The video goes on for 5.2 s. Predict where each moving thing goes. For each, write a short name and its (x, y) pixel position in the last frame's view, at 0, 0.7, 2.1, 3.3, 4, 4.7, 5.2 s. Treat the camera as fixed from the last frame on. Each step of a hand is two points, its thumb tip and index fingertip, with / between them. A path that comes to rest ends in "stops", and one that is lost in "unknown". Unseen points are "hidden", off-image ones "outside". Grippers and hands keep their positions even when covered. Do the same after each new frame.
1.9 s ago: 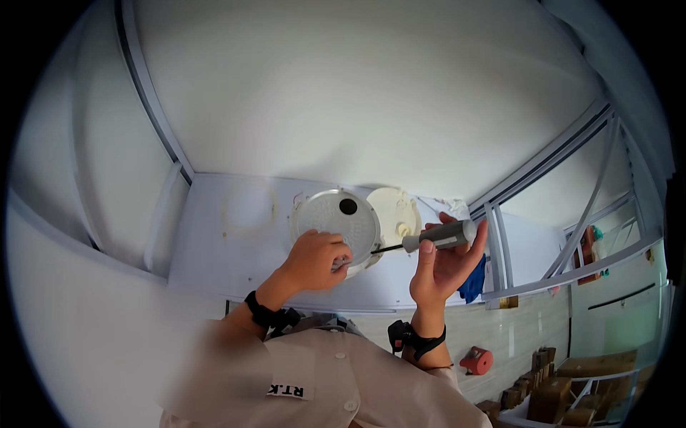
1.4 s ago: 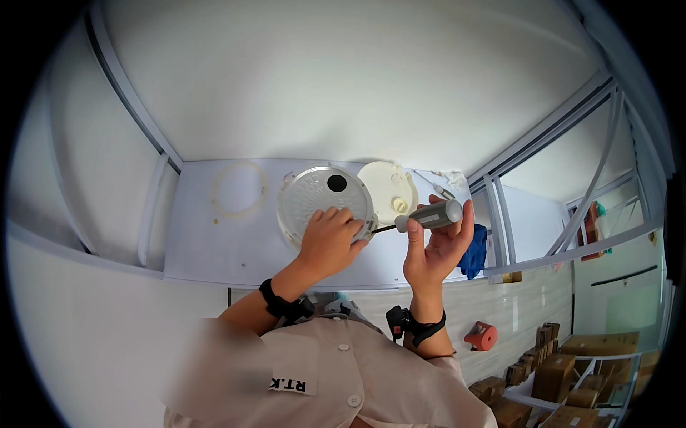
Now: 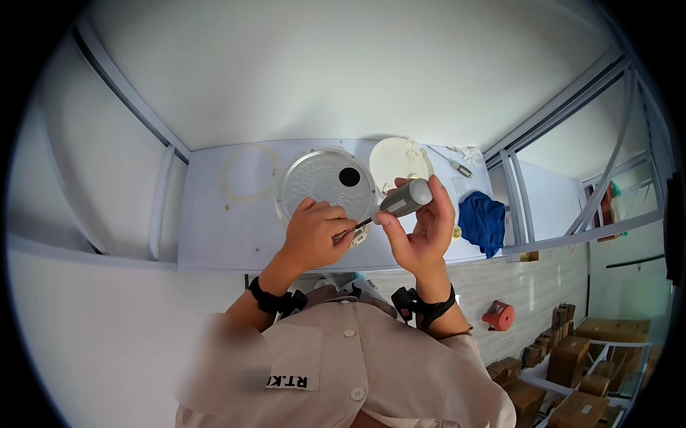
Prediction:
large gray-handled screwdriver: (398, 203) (397, 206) (381, 231) (378, 218) (388, 203) stops
right hand: (376, 218)/(424, 173) (364, 215)/(420, 182) (377, 234)/(378, 223) (367, 226)/(381, 195) (375, 209)/(403, 163) (380, 202)/(406, 165) (377, 206)/(395, 168)

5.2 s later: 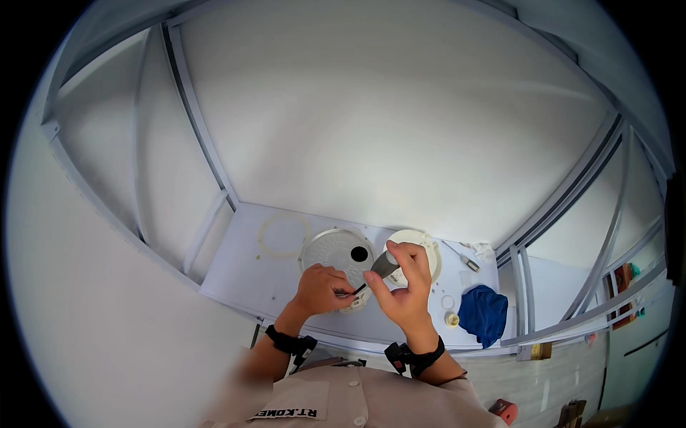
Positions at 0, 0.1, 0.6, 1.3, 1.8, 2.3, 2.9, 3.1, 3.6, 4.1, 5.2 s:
large gray-handled screwdriver: (381, 267) (383, 265) (376, 269) (377, 265) (376, 265) (373, 264) (370, 264) (363, 265) (408, 250) (420, 251) (403, 258)
left hand: (350, 297)/(347, 294) (350, 298)/(347, 296) (354, 301)/(349, 298) (355, 302)/(348, 295) (351, 301)/(346, 296) (356, 297)/(350, 293) (355, 296)/(344, 294) (356, 297)/(346, 294) (346, 292)/(342, 286) (358, 295)/(354, 283) (330, 297)/(342, 292)
right hand: (370, 272)/(387, 243) (370, 271)/(388, 241) (373, 278)/(383, 244) (366, 272)/(381, 234) (368, 272)/(380, 232) (361, 278)/(380, 228) (364, 283)/(375, 233) (361, 279)/(369, 232) (395, 260)/(431, 224) (407, 258)/(448, 227) (389, 265)/(424, 232)

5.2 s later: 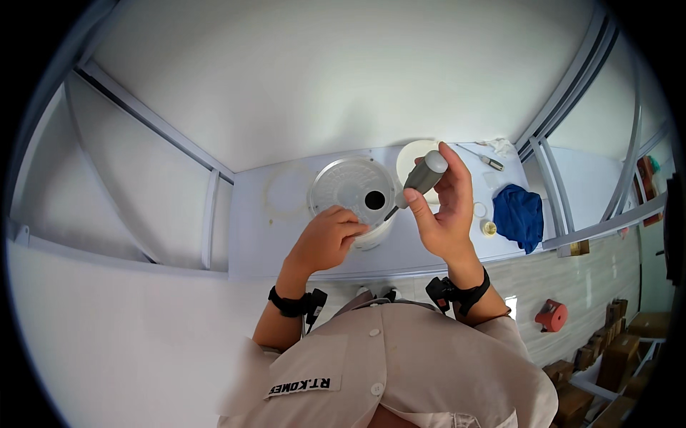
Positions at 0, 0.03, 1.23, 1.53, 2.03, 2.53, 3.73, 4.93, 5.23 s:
large gray-handled screwdriver: (418, 181) (415, 182) (391, 200) (390, 197) stops
left hand: (354, 240)/(365, 231) (354, 240)/(364, 231) (376, 232)/(373, 228) stops
right hand: (405, 193)/(434, 144) (403, 194)/(431, 145) (372, 216)/(399, 176) (371, 210)/(398, 173) (377, 213)/(375, 174) (377, 209)/(377, 176) (383, 203)/(376, 170) (375, 215)/(386, 159) (375, 216)/(383, 165)

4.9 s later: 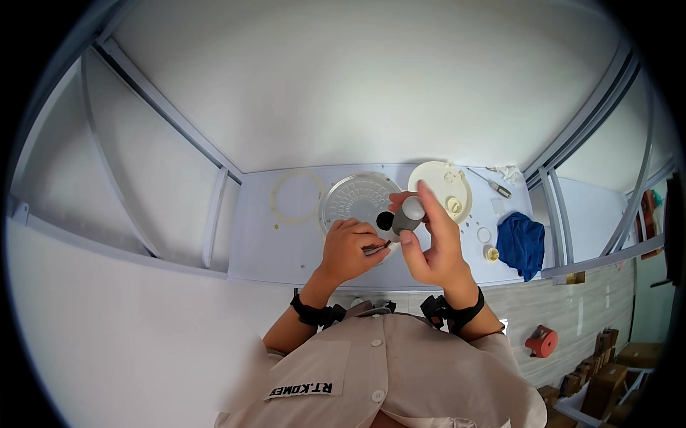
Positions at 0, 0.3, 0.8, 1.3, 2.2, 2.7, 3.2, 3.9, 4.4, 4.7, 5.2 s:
large gray-handled screwdriver: (405, 218) (401, 222) (399, 221) (403, 214) (409, 214) (422, 209) (443, 213) (435, 215) (441, 218) (441, 215) (427, 211)
rice cooker with round metal lid plate: (363, 211) (363, 211) (363, 211) (362, 212) (364, 211) (364, 212) (363, 213) (363, 215) (364, 213) (363, 213) (353, 221)
left hand: (385, 250)/(381, 246) (385, 249)/(380, 245) (384, 251)/(380, 246) (384, 251)/(380, 246) (385, 249)/(381, 246) (387, 247)/(384, 245) (381, 241)/(374, 240) (371, 254)/(366, 236) (396, 250)/(397, 231) (391, 252)/(397, 233) (357, 263)/(369, 255)
right hand: (389, 237)/(408, 184) (387, 237)/(403, 189) (392, 236)/(410, 189) (393, 231)/(415, 183) (399, 231)/(426, 181) (410, 224)/(440, 177) (428, 227)/(467, 183) (424, 228)/(456, 185) (429, 229)/(464, 188) (429, 227)/(462, 186) (416, 225)/(445, 182)

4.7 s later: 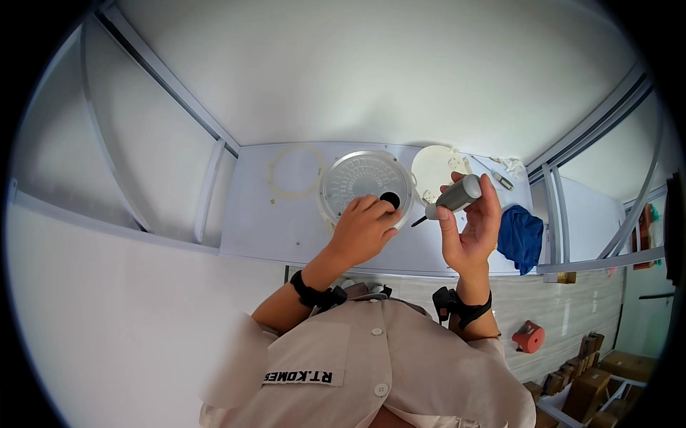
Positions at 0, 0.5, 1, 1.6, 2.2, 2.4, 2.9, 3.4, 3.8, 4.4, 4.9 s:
large gray-handled screwdriver: (451, 199) (438, 194) (427, 194) (419, 198) (415, 204) (415, 206) (411, 210) stops
rice cooker with round metal lid plate: (367, 192) (356, 199) (344, 202) (346, 201) (366, 195) stops
left hand: (393, 234)/(400, 215) (357, 244)/(370, 235) (336, 246)/(340, 241) (366, 246)/(354, 233) (381, 245)/(366, 231) (384, 240)/(372, 228) (383, 238)/(381, 234) stops
right hand: (438, 211)/(476, 171) (424, 207)/(459, 165) (414, 208)/(444, 166) (405, 212)/(435, 170) (399, 221)/(431, 177) (398, 223)/(431, 179) (393, 228)/(426, 188) (388, 237)/(409, 198) (398, 225)/(423, 188) (404, 225)/(409, 202) (411, 224)/(414, 196)

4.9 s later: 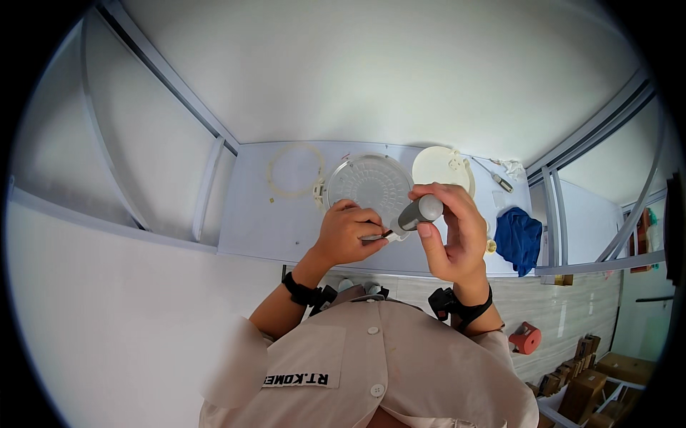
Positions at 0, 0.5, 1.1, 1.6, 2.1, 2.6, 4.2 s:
right hand: (414, 225)/(417, 198) (411, 225)/(416, 197) (405, 227)/(414, 199) (407, 229)/(412, 196) (402, 235)/(415, 190) (408, 227)/(413, 190) (404, 227)/(419, 184)

